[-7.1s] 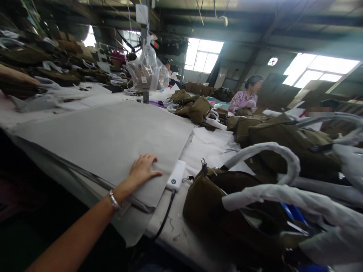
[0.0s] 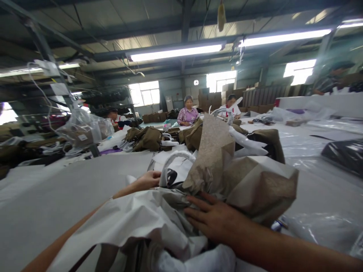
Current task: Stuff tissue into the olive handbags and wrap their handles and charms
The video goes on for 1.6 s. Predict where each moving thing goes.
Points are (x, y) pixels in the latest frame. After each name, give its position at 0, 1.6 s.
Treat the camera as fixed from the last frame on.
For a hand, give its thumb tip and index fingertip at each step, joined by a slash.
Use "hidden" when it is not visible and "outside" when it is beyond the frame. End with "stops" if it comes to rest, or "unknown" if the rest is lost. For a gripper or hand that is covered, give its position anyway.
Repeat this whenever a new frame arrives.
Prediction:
right hand: (193, 226)/(186, 220) (205, 191)/(203, 190)

